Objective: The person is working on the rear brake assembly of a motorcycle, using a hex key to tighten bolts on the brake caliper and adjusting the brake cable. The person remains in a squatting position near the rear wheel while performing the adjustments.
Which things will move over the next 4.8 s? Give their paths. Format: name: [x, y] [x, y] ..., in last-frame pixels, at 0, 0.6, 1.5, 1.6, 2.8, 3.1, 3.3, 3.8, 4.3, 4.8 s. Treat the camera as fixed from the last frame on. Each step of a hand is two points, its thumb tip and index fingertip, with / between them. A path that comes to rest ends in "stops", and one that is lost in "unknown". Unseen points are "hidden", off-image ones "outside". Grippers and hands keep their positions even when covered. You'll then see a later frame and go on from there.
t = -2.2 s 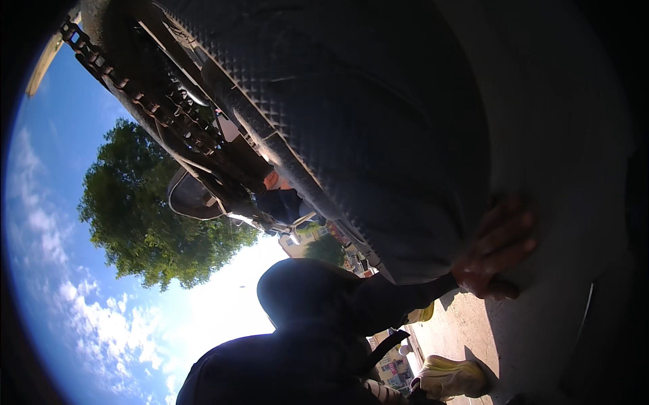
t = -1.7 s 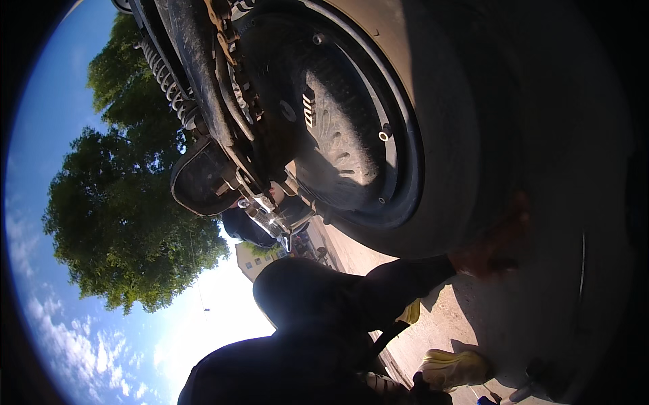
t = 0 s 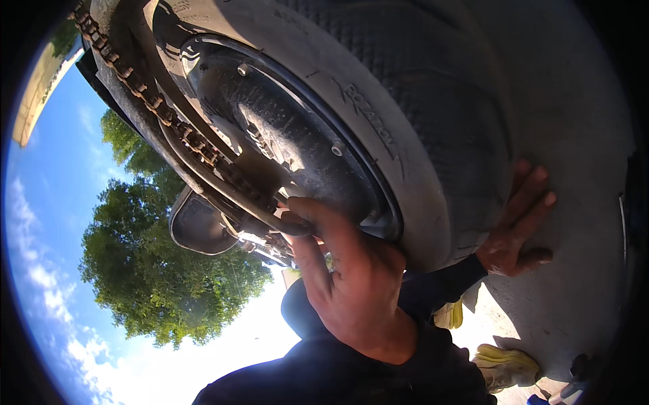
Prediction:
long T-handle socket wrench: hidden hidden hidden hidden hidden hidden hidden outside [153, 357] [163, 364]
black rubber-sheathed cable: [218, 187] [203, 216] [220, 57] [203, 59] hidden hidden hidden hidden hidden hidden
left hand: [553, 254]/[559, 195] [552, 256]/[555, 201] [565, 202]/[566, 150] [579, 201]/[576, 147] [566, 325]/[586, 292] [567, 354]/[592, 308] unknown
right hand: [289, 228]/[296, 201] [272, 213]/[266, 183] [235, 87]/[267, 62] [235, 59]/[267, 16] unknown

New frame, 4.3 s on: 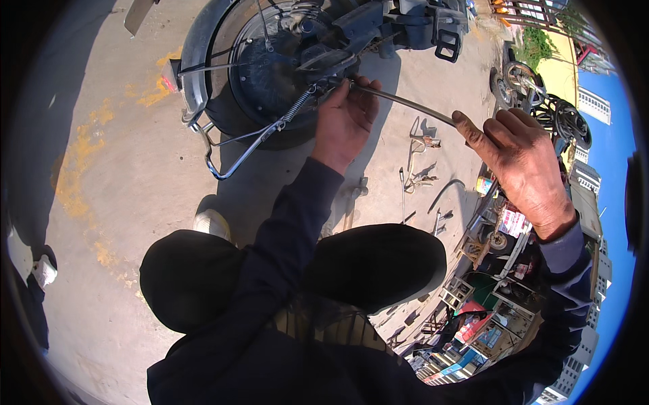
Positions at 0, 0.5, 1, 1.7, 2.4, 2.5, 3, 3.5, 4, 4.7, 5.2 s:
long T-handle socket wrench: [421, 107] [426, 118] [427, 98] [419, 120] [414, 103] [414, 101] [430, 115] [432, 117] [416, 106] [437, 109] [420, 126]
left hand: [343, 80]/[356, 79] [350, 82]/[361, 87] [354, 75]/[364, 81] [358, 82]/[366, 89] [350, 74]/[362, 80] [351, 72]/[362, 78] [356, 78]/[364, 83] [359, 74]/[366, 80] [356, 77]/[364, 82] [371, 70]/[378, 75] [374, 86]/[384, 92]
right hand: [489, 148]/[461, 117] [489, 133]/[489, 110] [466, 138]/[467, 113] [480, 131]/[469, 139] [473, 145]/[462, 122] [464, 130]/[468, 118] [482, 168]/[487, 136] [511, 163]/[489, 166] [494, 131]/[468, 109] [497, 131]/[482, 146] [481, 179]/[475, 155]

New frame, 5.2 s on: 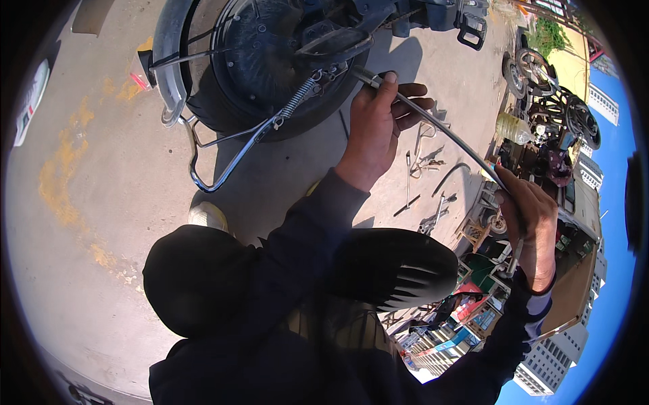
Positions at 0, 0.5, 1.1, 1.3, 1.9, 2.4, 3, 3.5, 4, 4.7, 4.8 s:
long T-handle socket wrench: [446, 131] [432, 106] [433, 104] [430, 101] [433, 102] [403, 93] [500, 162] [392, 163] stops
black L-shaped hex key: [344, 125] [344, 125] [344, 125] [344, 125] [344, 125] [344, 125] [344, 125] [326, 127] [346, 134] [403, 79] [389, 85]
left hand: [393, 75]/[404, 82] [435, 145]/[403, 118] [551, 217]/[562, 182] [555, 205]/[551, 181] [563, 174]/[542, 171] [536, 171]/[528, 160] [385, 140]/[395, 134] [342, 152]/[346, 147] [351, 115]/[354, 114] [388, 129]/[391, 109] [362, 104]/[373, 93]
right hand: [503, 196]/[501, 170] [507, 164]/[498, 136] [506, 207]/[519, 172] [500, 211]/[518, 170] [514, 167]/[524, 141] [507, 152]/[509, 169] [486, 193]/[502, 179] [381, 196]/[395, 178] [363, 129]/[360, 101] [435, 114]/[420, 100] [426, 116]/[415, 102]

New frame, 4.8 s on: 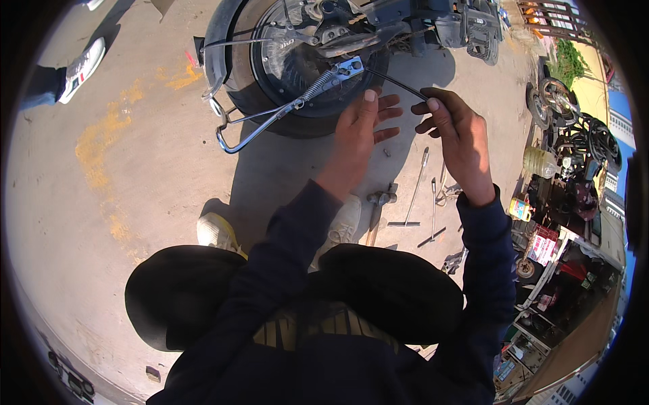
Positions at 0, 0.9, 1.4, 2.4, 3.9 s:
black L-shaped hex key: [402, 85] [391, 77] [385, 76] [389, 85] [367, 79]
left hand: [375, 95]/[386, 91] [360, 72]/[371, 69] [362, 64]/[369, 66] [366, 68]/[381, 70] [356, 64]/[366, 70]
right hand: [432, 101]/[423, 93] [401, 85]/[408, 96] [425, 100]/[412, 77] [409, 87]/[440, 59] [409, 101]/[397, 73]

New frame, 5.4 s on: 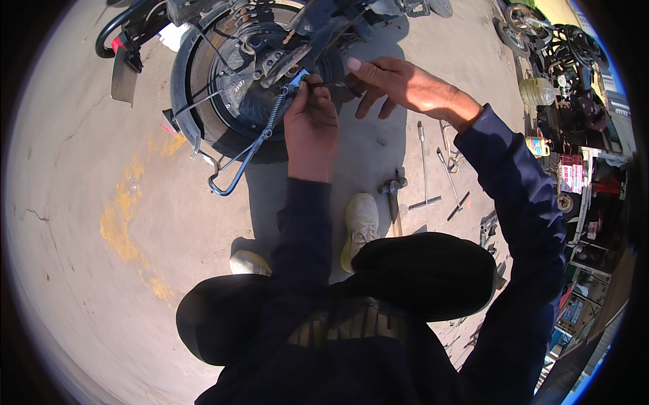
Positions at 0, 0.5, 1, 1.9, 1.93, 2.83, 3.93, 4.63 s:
black L-shaped hex key: [327, 85] [331, 88] [321, 92] [313, 93] [314, 93] [331, 85] [343, 79] [452, 159]
black rubber-sheathed cable: hidden [330, 43] [317, 55] [319, 53] [319, 53] hidden hidden hidden
left hand: [298, 83]/[309, 78] [299, 84]/[311, 76] [295, 89]/[304, 77] [290, 85]/[301, 78] [290, 85]/[301, 78] [303, 84]/[316, 78] [319, 78]/[330, 71] [445, 163]/[454, 149]
right hand: [353, 64]/[355, 86] [331, 39]/[326, 47] [312, 59]/[309, 63] [315, 56]/[313, 58] [316, 56]/[314, 58] [350, 93]/[370, 89] [379, 87]/[349, 64] [438, 80]/[420, 96]

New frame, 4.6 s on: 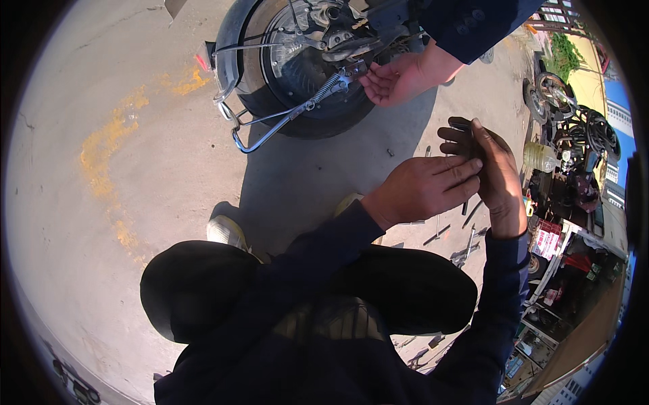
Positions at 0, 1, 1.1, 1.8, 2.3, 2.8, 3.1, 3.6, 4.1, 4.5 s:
black L-shaped hex key: [467, 187] [375, 111] [373, 106] [365, 70] [357, 70] [360, 84] [357, 91] [342, 120] [366, 72] [353, 73]
left hand: [461, 189]/[474, 179] [326, 97]/[307, 100] [327, 97]/[309, 100] [327, 96]/[311, 99] [324, 94]/[306, 100] [319, 91]/[301, 101] [322, 83]/[313, 95] [320, 91]/[313, 101] [313, 91]/[303, 100] [316, 89]/[306, 97]
right hand: [479, 116]/[453, 123] [363, 77]/[368, 71] [363, 77]/[367, 71] [370, 84]/[365, 72] [361, 79]/[364, 67] [362, 90]/[371, 110] [355, 98]/[341, 121] [351, 72]/[346, 92] [370, 74]/[368, 81] [358, 80]/[359, 70]

